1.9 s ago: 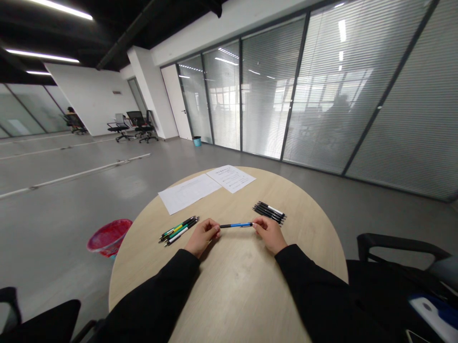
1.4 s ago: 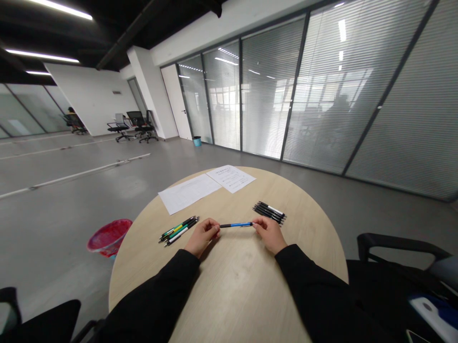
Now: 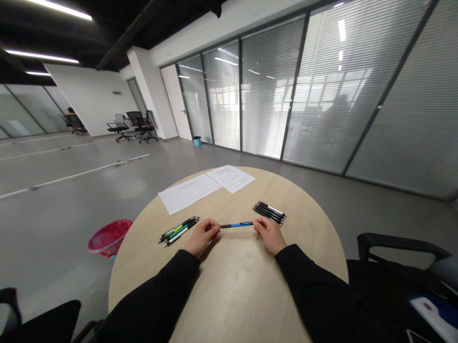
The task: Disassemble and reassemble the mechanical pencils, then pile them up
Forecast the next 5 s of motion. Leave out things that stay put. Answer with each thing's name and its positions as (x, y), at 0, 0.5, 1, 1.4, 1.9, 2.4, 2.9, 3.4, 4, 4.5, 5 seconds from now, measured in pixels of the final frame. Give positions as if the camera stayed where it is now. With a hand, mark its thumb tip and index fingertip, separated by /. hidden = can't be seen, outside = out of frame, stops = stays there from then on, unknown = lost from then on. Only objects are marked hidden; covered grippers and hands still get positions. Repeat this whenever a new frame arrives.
left hand: (222, 227)/(218, 230) (223, 227)/(218, 229) (222, 227)/(218, 229) (222, 227)/(218, 229) (222, 227)/(218, 230) (222, 227)/(218, 229) (224, 228)/(219, 232) (226, 232)/(223, 233) (225, 230)/(221, 234) (223, 226)/(220, 238) (225, 228)/(221, 240)

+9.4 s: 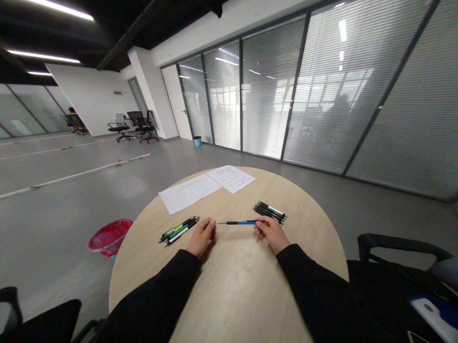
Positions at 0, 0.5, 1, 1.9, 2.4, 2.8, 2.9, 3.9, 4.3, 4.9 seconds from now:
blue mechanical pencil with black grip: (242, 223) (243, 221) (244, 220) (244, 221) (243, 223) (243, 224) (243, 224) (245, 222) (250, 218) (247, 219)
left hand: (217, 221)/(214, 232) (213, 219)/(210, 233) (221, 232)/(215, 242) (224, 237)/(216, 240) (221, 227)/(221, 223) (222, 228)/(222, 232) (221, 227)/(222, 231) (219, 224)/(215, 225) (215, 223)/(211, 224) (216, 223)/(212, 224)

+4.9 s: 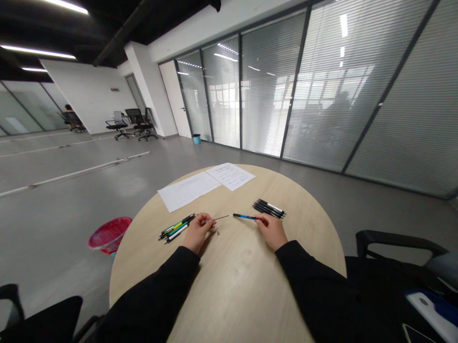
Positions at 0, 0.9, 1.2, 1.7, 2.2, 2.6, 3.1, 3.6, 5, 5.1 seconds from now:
blue mechanical pencil with black grip: (246, 216) (240, 224) stops
thin dark inner lead tube: (220, 218) (221, 219) (226, 222) (235, 230) (238, 229) (236, 233) stops
left hand: (215, 220)/(211, 221) (218, 222)/(214, 221) (222, 225)/(219, 225) (227, 229)/(225, 231) (218, 223)/(217, 226) (218, 226)/(218, 227) (217, 227)/(217, 229) (217, 228)/(217, 230) (208, 225)/(211, 226) (210, 225)/(213, 225)
right hand: (257, 221)/(254, 218) (254, 233)/(248, 231) (250, 230)/(249, 227) (248, 231)/(246, 234) (252, 233)/(252, 236) (250, 238)/(251, 240) (249, 239)/(252, 241) (249, 238)/(252, 241) (257, 228)/(255, 229) (255, 228)/(253, 229)

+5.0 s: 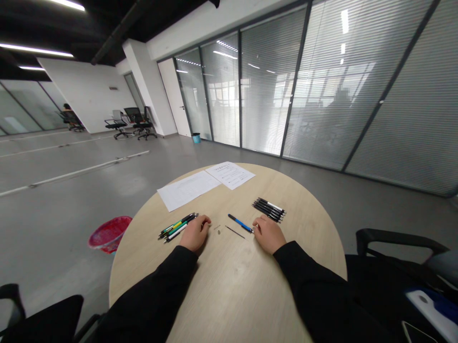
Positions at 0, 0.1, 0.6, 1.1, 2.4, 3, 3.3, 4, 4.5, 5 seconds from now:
blue mechanical pencil with black grip: (240, 223) (240, 223) (242, 223) (242, 223) (246, 213) (246, 213) (244, 216) (238, 223) (237, 225) (237, 226)
thin dark inner lead tube: (235, 232) (235, 232) (237, 233) (237, 236) (219, 210) (221, 211) (218, 214) hidden hidden hidden
left hand: (207, 224)/(210, 225) (210, 224)/(213, 225) (227, 229)/(232, 228) (228, 231)/(229, 235) (210, 219)/(213, 216) (210, 219)/(213, 217) (208, 218)/(211, 218) (220, 224)/(219, 220) (220, 223)/(218, 227) (221, 224)/(219, 227)
right hand: (256, 227)/(254, 228) (255, 227)/(253, 228) (253, 228)/(254, 230) (255, 228)/(255, 230) (258, 221)/(256, 221) (259, 221)/(256, 221) (259, 221)/(256, 222) (253, 225)/(250, 226) (252, 228)/(248, 227) (249, 229)/(246, 231)

